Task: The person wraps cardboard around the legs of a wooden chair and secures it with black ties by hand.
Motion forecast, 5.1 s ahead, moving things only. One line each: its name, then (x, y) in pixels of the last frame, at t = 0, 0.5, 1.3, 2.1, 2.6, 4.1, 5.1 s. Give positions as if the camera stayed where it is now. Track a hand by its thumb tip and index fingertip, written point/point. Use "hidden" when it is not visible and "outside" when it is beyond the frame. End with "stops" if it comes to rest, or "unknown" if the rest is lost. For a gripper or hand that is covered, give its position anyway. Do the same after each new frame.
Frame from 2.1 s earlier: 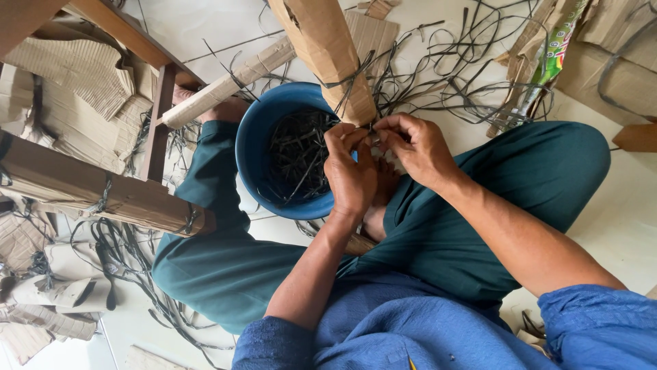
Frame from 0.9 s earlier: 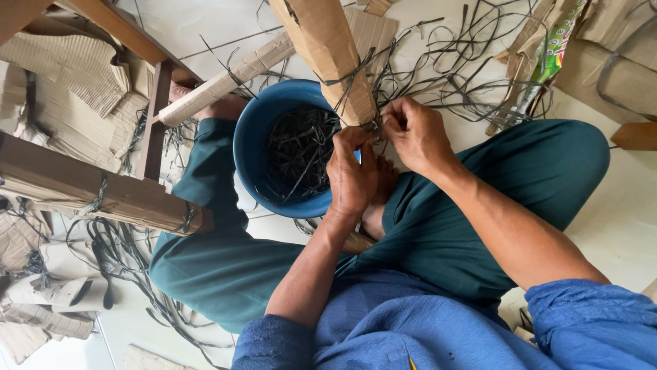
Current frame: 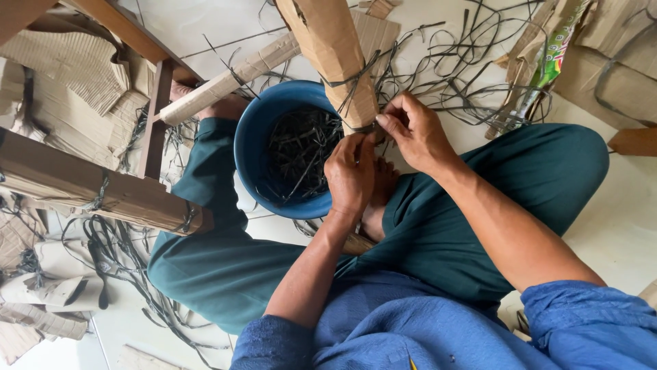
wooden chair: (221, 85) (221, 85) (221, 85) (221, 85) (221, 85) (172, 41) (177, 43)
black plastic tie: (368, 127) (364, 129) (344, 131) (300, 162) stops
left hand: (370, 137)/(368, 144) (366, 142)/(366, 147) (302, 182)/(296, 178) (335, 190)/(338, 195) (321, 212)/(321, 215) (126, 181)/(103, 195) (101, 186)/(78, 198)
right hand: (377, 117)/(384, 116) (389, 105)/(392, 107) (393, 107)/(387, 107) (363, 132)/(366, 102) (325, 206)/(327, 198) (307, 27)/(296, 58) (322, 98)/(332, 95)

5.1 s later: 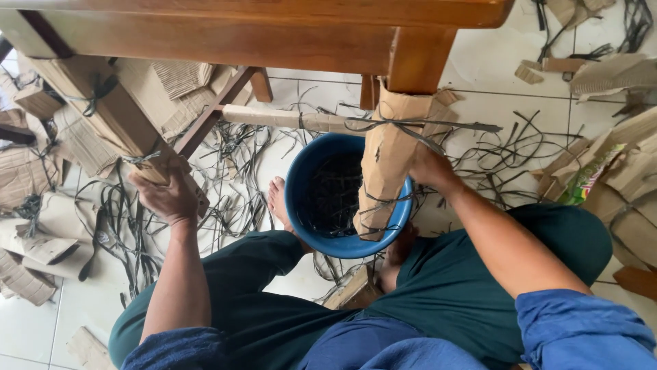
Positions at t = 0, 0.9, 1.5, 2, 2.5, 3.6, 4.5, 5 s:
wooden chair: (277, 67) (275, 68) (259, 81) (204, 109) (196, 125) (163, 107) (153, 111) (165, 124)
blue bucket of black ties: (344, 195) (401, 138) stops
left hand: (173, 163)/(146, 167) (168, 160)/(150, 169) (171, 164)/(142, 169) (149, 187)/(131, 189) (129, 183)/(119, 180) (102, 184)/(119, 158) (66, 203)/(118, 183) (18, 206)/(64, 214)
right hand: (403, 157)/(409, 157) (499, 43)/(432, 16) (373, 147)/(363, 72) (232, 202)/(261, 81) (179, 226)/(214, 111) (117, 218)/(176, 94) outside/(324, 33) (308, 14)/(290, 22)

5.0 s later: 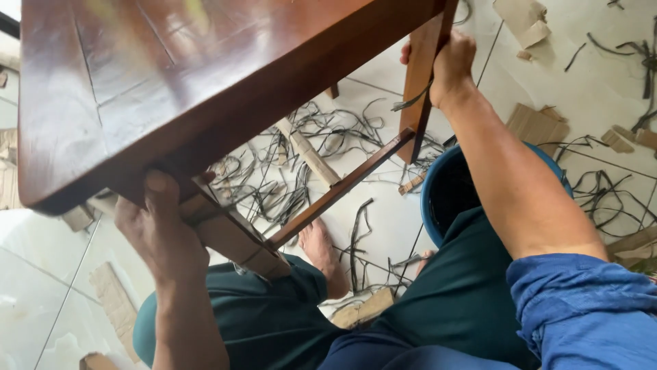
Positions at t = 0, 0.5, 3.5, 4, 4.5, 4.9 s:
wooden chair: (257, 108) (289, 135) hidden hidden (395, 79) (395, 79)
blue bucket of black ties: (467, 190) (467, 190) (551, 188) (564, 191) stops
long folded cardboard strip: hidden hidden hidden hidden (632, 247) outside
tangle of cardboard scraps, string and green wrapper: (637, 262) (637, 262) (637, 262) (637, 262) (644, 269) outside
left hand: (152, 175)/(172, 185) (154, 207)/(184, 213) unknown
right hand: (434, 37)/(412, 40) (486, 83)/(470, 76) (494, 225)/(494, 226) outside (594, 294)/(601, 308) outside

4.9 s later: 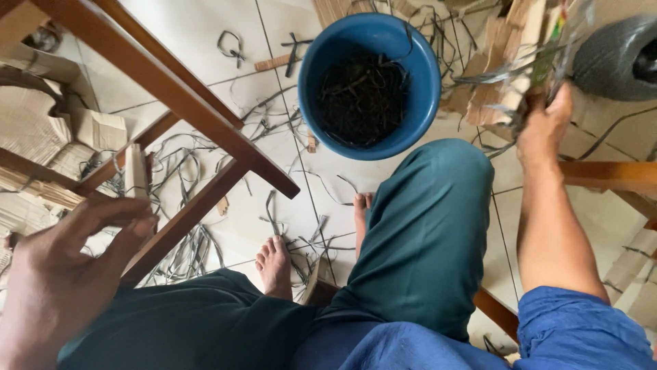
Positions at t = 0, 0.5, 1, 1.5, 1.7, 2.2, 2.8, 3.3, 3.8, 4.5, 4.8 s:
wooden chair: (128, 123) (128, 123) (128, 123) (128, 123) (128, 123) (128, 123) (128, 123) (128, 123) (128, 123) (128, 123) (82, 193)
long folded cardboard strip: (498, 62) (348, 24) (308, 65) (270, 119) (200, 79) (52, 94) (167, 122) (199, 99) (198, 93) (208, 98) (227, 92)
tangle of cardboard scraps, string and green wrapper: (539, 51) (431, 47) (317, 12) (472, 23) (516, 28) (499, 107) (469, 102) (469, 102) (469, 102) (469, 102) hidden
black plastic tie: hidden hidden hidden hidden hidden hidden (257, 176) (264, 112) (246, 139) (225, 96) (227, 93)
left hand: (147, 226)/(142, 205) (230, 144)/(235, 82) (314, 39)/outside (286, 106)/(265, 73) (195, 72)/(171, 61) outside (154, 105)/(133, 127) (165, 127)/(173, 129) (168, 118)/(176, 125) (197, 243)/(183, 211) (131, 265)/(117, 272)
right hand: (535, 85)/(539, 78) (441, 59)/(420, 52) (429, 95)/(386, 82) (484, 21)/(490, 14) (537, 52)/(543, 42) (516, 139)/(526, 107) (237, 193)/(238, 190) (252, 132)/(252, 135) (203, 167)/(216, 124) (214, 152)/(236, 105) (196, 137)/(231, 111)

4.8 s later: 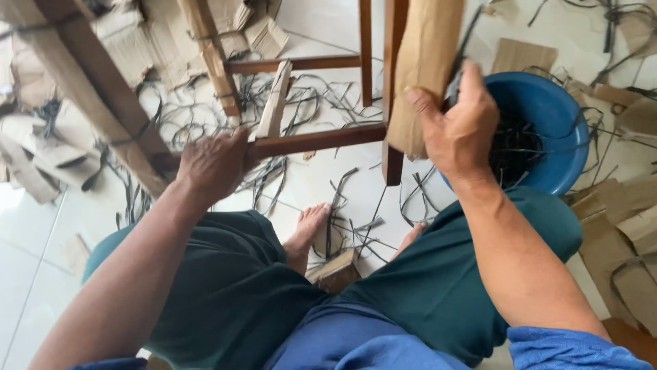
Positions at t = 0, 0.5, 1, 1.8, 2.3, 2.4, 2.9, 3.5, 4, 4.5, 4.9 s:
wooden chair: (251, 72) (252, 75) (266, 68) stops
long folded cardboard strip: (426, 67) (274, 144) (261, 147) (276, 144) (286, 148) (272, 150) (275, 148) (271, 147) (273, 145) (271, 146) (266, 146)
black plastic tie: (459, 67) (280, 145) (271, 145) (340, 134) (340, 130) (332, 121) (366, 127) (343, 171) (345, 150) (344, 112) (339, 149)
left hand: (256, 147)/(242, 145) (254, 156)/(239, 125) (187, 194)/(136, 191) (278, 162)/(283, 118) (300, 164)/(289, 137) (315, 157)/(308, 136) (328, 146)/(329, 133) (338, 148)/(332, 121) (338, 115)/(343, 116) (341, 123)/(326, 88) (340, 119)/(350, 122)
right hand: (408, 84)/(442, 83) (305, 156)/(298, 127) (302, 151)/(282, 130) (348, 128)/(350, 119) (348, 147)/(346, 128) (346, 148)/(346, 129) (396, 149)/(381, 164) (341, 182)/(331, 187) (344, 155)/(336, 150) (346, 157)/(338, 150) (347, 156)/(341, 170)

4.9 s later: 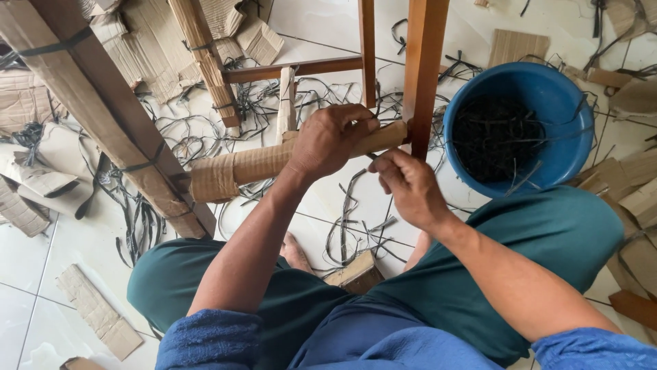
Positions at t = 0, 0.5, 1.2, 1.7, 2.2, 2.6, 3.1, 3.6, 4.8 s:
black plastic tie: (370, 154) (381, 137) (371, 136) (371, 121) (370, 128) (368, 128) (370, 129) (370, 129) (377, 116)
left hand: (370, 124)/(379, 126) (380, 145)/(384, 145) (369, 128)/(371, 142) (367, 131)/(367, 135) (369, 129)/(367, 128) (369, 129)/(365, 126) (369, 129)/(367, 128) (371, 131)/(367, 129) (353, 117)/(366, 108)
right hand: (378, 161)/(372, 176) (387, 124)/(388, 131) (381, 134)/(386, 137) (372, 138)/(373, 120) (388, 135)/(385, 135) (371, 138)/(371, 130) (389, 129)/(384, 123) (386, 133)/(385, 139) (398, 121)/(391, 124)

